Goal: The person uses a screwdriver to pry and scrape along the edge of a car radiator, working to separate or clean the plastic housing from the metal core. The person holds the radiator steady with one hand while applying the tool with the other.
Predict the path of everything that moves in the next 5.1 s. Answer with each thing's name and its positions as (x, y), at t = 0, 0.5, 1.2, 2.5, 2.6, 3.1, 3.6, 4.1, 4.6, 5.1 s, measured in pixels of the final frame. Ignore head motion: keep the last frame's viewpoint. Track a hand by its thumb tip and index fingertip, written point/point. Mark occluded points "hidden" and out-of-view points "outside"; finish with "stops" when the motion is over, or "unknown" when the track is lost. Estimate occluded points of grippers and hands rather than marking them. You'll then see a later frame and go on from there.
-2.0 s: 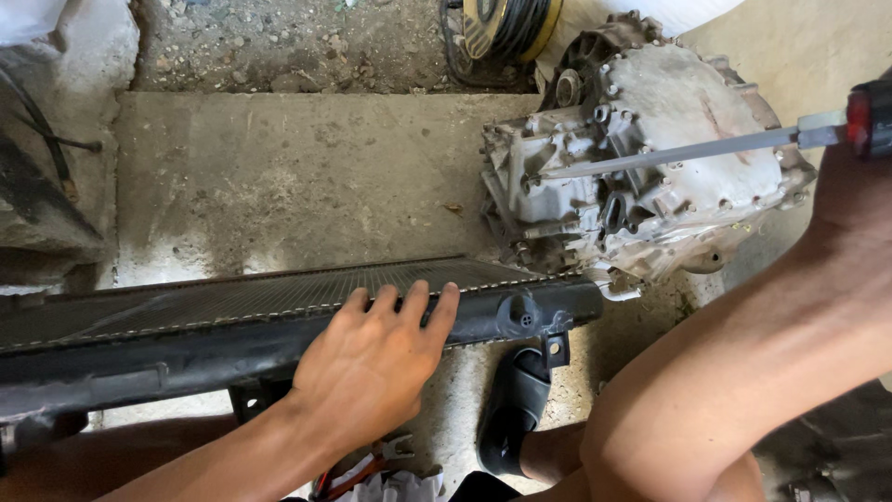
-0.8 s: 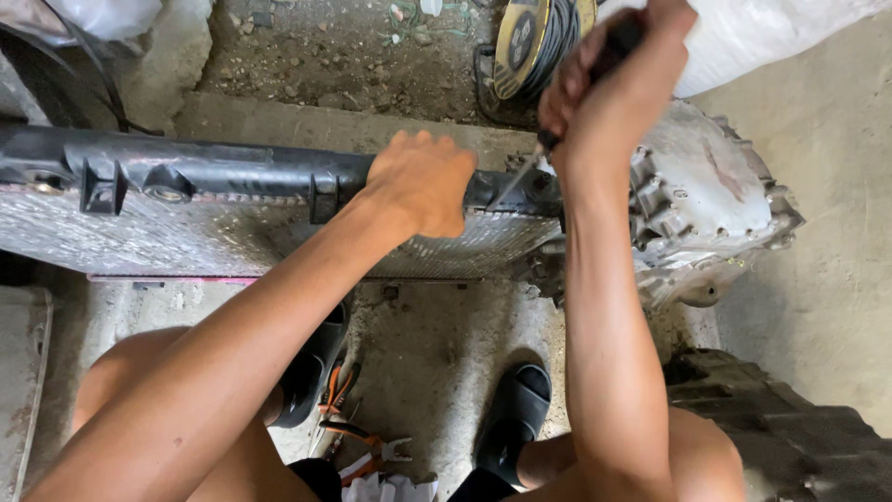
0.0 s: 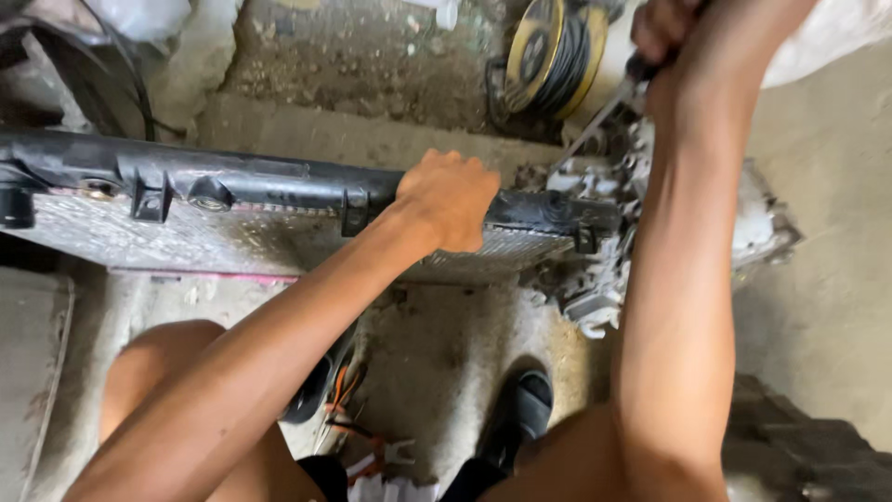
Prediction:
car radiator with black plastic tank: (279, 223) (279, 217) (274, 213) (266, 215) (267, 216) (268, 214) (264, 214) (266, 217) (259, 208) (262, 208)
screwdriver with black and red handle: (637, 72) (563, 154) (548, 113) (580, 164) (593, 127) (560, 146) (591, 170) (558, 187) (556, 175) (540, 99)
left hand: (463, 230)/(473, 206) (462, 214)/(464, 190) (460, 210)/(466, 184) (525, 223)/(460, 201) (526, 219)/(465, 203) (536, 207)/(469, 195) (527, 214)/(480, 181) (507, 212)/(495, 165) (496, 207)/(478, 176) (499, 197)/(476, 176)
right hand: outside/(702, 29) (703, 28)/(614, 101) outside/(590, 36) (669, 119)/(585, 157) (676, 77)/(593, 126) (649, 67)/(584, 118) (706, 133)/(607, 164) (634, 147)/(554, 180) (626, 147)/(556, 171) outside/(564, 58)

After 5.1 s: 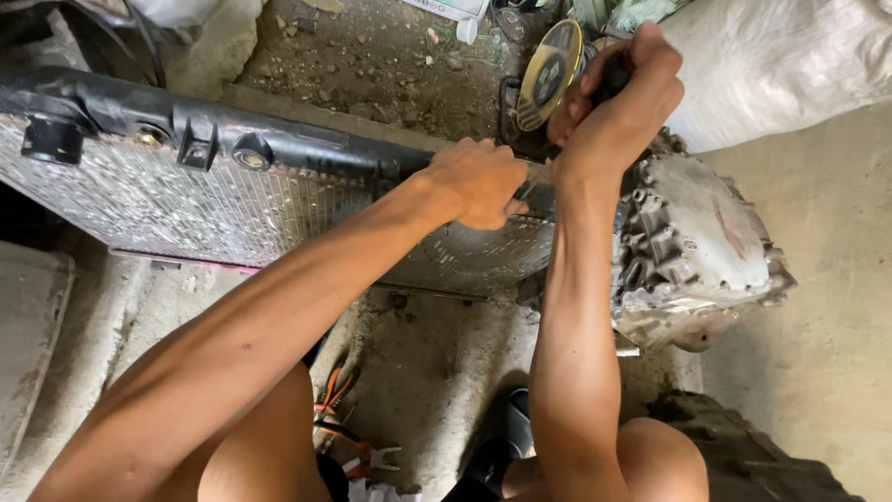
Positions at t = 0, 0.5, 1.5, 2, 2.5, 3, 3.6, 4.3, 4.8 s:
car radiator with black plastic tank: (286, 202) (287, 209) (282, 204) (286, 205) (292, 202) (295, 200) (290, 199) (307, 197) (296, 199)
screwdriver with black and red handle: (574, 125) (578, 131) (583, 124) (588, 140) (574, 112) (583, 137) (575, 109) (649, 138) (648, 180)
left hand: (518, 214)/(496, 191) (525, 208)/(504, 184) (523, 204)/(504, 179) (524, 207)/(498, 184) (526, 200)/(503, 181) (524, 207)/(507, 176) (531, 194)/(509, 176) (542, 173)/(507, 175) (520, 166)/(502, 164)
right hand: (672, 34)/(602, 90) (708, 7)/(630, 60) outside/(641, 55) (719, 28)/(641, 82) outside/(618, 38) (702, 22)/(631, 74) outside/(618, 32) outside/(730, 64) (829, 85)/(731, 134)

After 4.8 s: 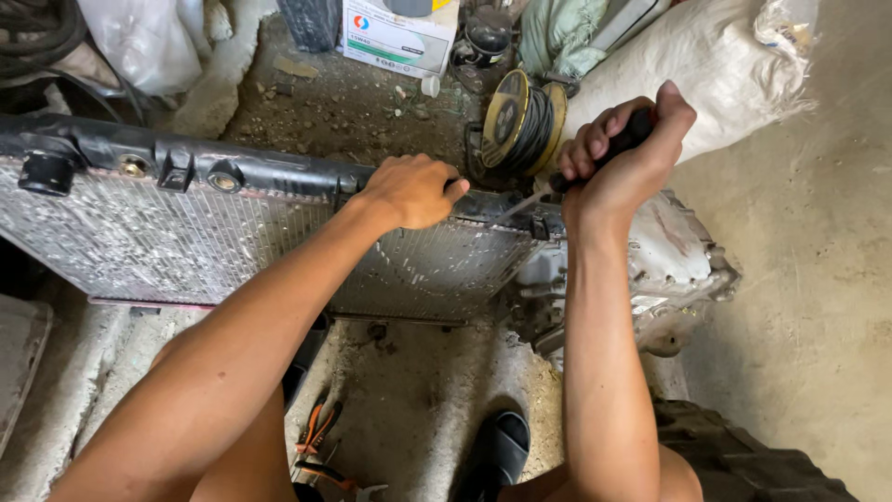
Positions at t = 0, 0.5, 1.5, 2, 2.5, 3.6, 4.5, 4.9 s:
car radiator with black plastic tank: (265, 227) (265, 226) (251, 224) (246, 224) (246, 228) (243, 236) stops
screwdriver with black and red handle: (564, 180) (534, 153) (523, 175) (491, 152) (455, 145) (458, 124) (456, 140) (447, 138)
left hand: (467, 186)/(454, 188) (482, 184)/(465, 188) (455, 160)/(421, 193) (430, 164)/(385, 206) (449, 193)/(387, 206) (447, 189)/(397, 196) (447, 191)/(399, 193) (442, 188)/(403, 193)
right hand: (680, 88)/(621, 135) (588, 98)/(539, 142) (612, 90)/(564, 134) (531, 101)/(490, 144) (512, 45)/(479, 102) (492, 4)/(475, 58) (504, 22)/(481, 84) (487, 17)/(466, 78)

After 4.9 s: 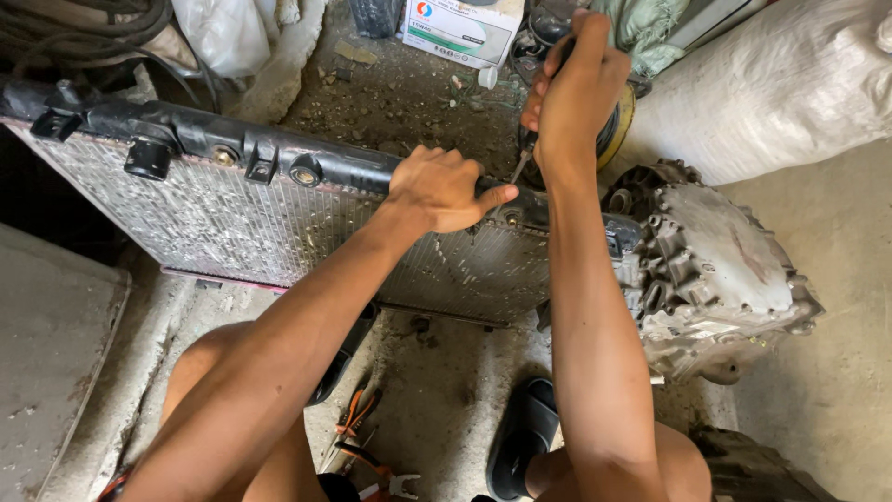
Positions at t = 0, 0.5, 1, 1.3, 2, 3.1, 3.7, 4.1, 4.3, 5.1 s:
screwdriver with black and red handle: (530, 139) (542, 153) (558, 166) (556, 177) (560, 137) (553, 187) (554, 187) (552, 165) (546, 153) (561, 189)
left hand: (514, 189)/(469, 190) (516, 197)/(471, 183) (517, 211)/(476, 175) (519, 210)/(477, 177) (518, 186)/(453, 214) (519, 222)/(469, 194) (520, 222)/(472, 191) (523, 210)/(458, 210) (526, 200)/(456, 214) (518, 206)/(471, 188)
right hand: (592, 12)/(558, 77) (624, 44)/(578, 98) (648, 93)/(592, 138) (663, 102)/(609, 139) (642, 23)/(608, 66) (641, 129)/(587, 167) (661, 130)/(604, 160) (669, 82)/(609, 119) (650, 52)/(605, 98) (689, 134)/(609, 168)

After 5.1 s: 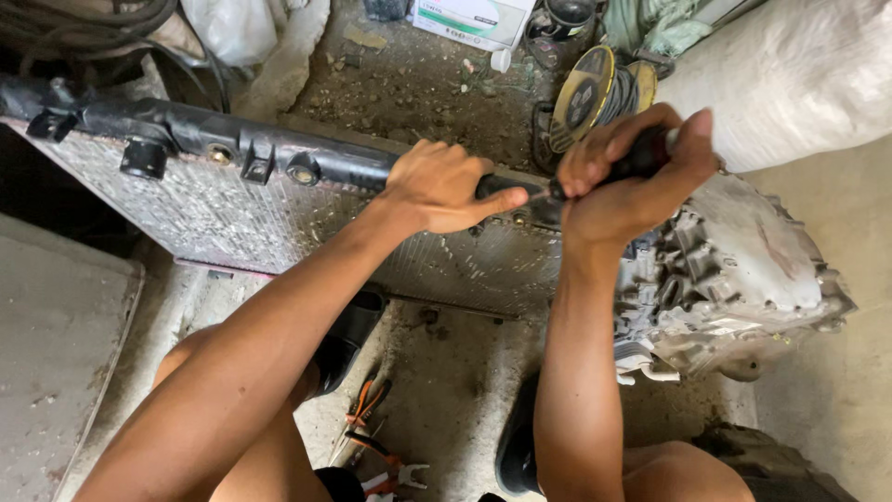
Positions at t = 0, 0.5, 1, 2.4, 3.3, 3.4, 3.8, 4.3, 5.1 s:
screwdriver with black and red handle: (569, 185) (581, 193) (563, 171) (544, 145) (544, 125) (549, 134) (555, 155) (556, 159) (554, 135)
left hand: (525, 202)/(478, 181) (517, 226)/(474, 184) (531, 213)/(469, 198) (529, 193)/(486, 174) (530, 180)/(484, 178) (530, 182)/(488, 171) (524, 190)/(486, 166) (525, 199)/(487, 163) (534, 183)/(489, 180)
right hand: (710, 127)/(620, 164) (660, 147)/(586, 187) (672, 100)/(598, 139) (644, 17)/(588, 71) outside/(582, 56) (644, 6)/(592, 66) (676, 58)/(613, 100) (649, 69)/(591, 117) (667, 27)/(610, 76)

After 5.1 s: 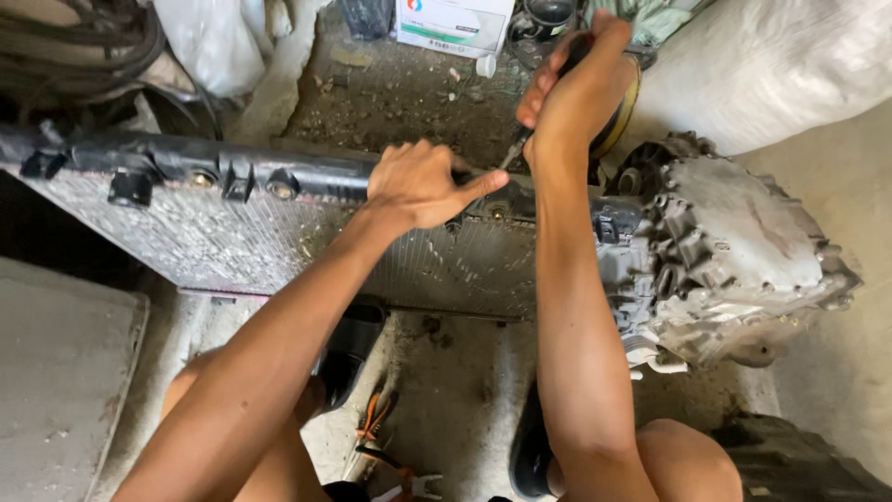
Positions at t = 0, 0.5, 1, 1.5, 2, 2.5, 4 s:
screwdriver with black and red handle: (524, 135) (528, 148) (507, 144) (500, 140) (503, 126) (508, 134) (486, 141)
left hand: (511, 185)/(471, 185) (506, 195)/(468, 168) (492, 190)/(468, 170) (495, 177)/(471, 172) (492, 174)/(448, 197) (498, 188)/(472, 171) (495, 195)/(465, 173)
right hand: (623, 20)/(572, 72) (624, 49)/(565, 98) (579, 50)/(524, 105) (581, 10)/(524, 66) (561, 5)/(526, 51) outside/(546, 57) (530, 7)/(500, 57)

